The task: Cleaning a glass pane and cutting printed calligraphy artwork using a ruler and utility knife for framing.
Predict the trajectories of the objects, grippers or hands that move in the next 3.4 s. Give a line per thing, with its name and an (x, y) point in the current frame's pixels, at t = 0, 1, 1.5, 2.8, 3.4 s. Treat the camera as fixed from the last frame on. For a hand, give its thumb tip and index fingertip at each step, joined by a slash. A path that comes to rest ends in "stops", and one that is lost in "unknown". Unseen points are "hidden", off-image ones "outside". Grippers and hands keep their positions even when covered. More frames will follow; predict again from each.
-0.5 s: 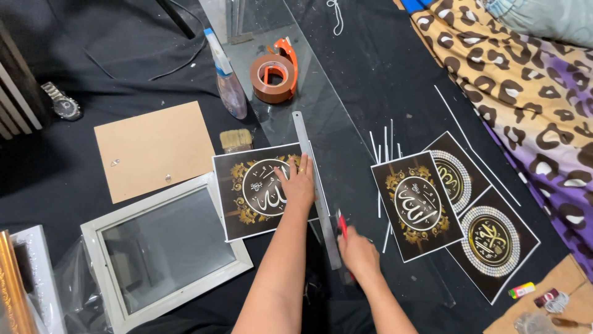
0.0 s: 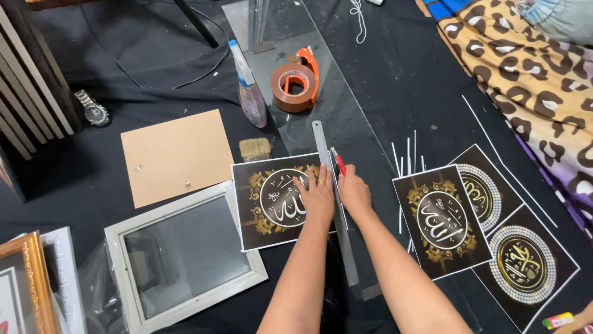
red utility knife: (340, 164) (353, 230) (362, 254) (349, 212) (370, 206)
thin white paper edge strip: (340, 192) (340, 192) (340, 192) (340, 192) (368, 189)
right hand: (343, 176)/(346, 174) (355, 249)/(360, 244) (365, 270)/(371, 266) (354, 231)/(355, 226) (361, 225)/(374, 213)

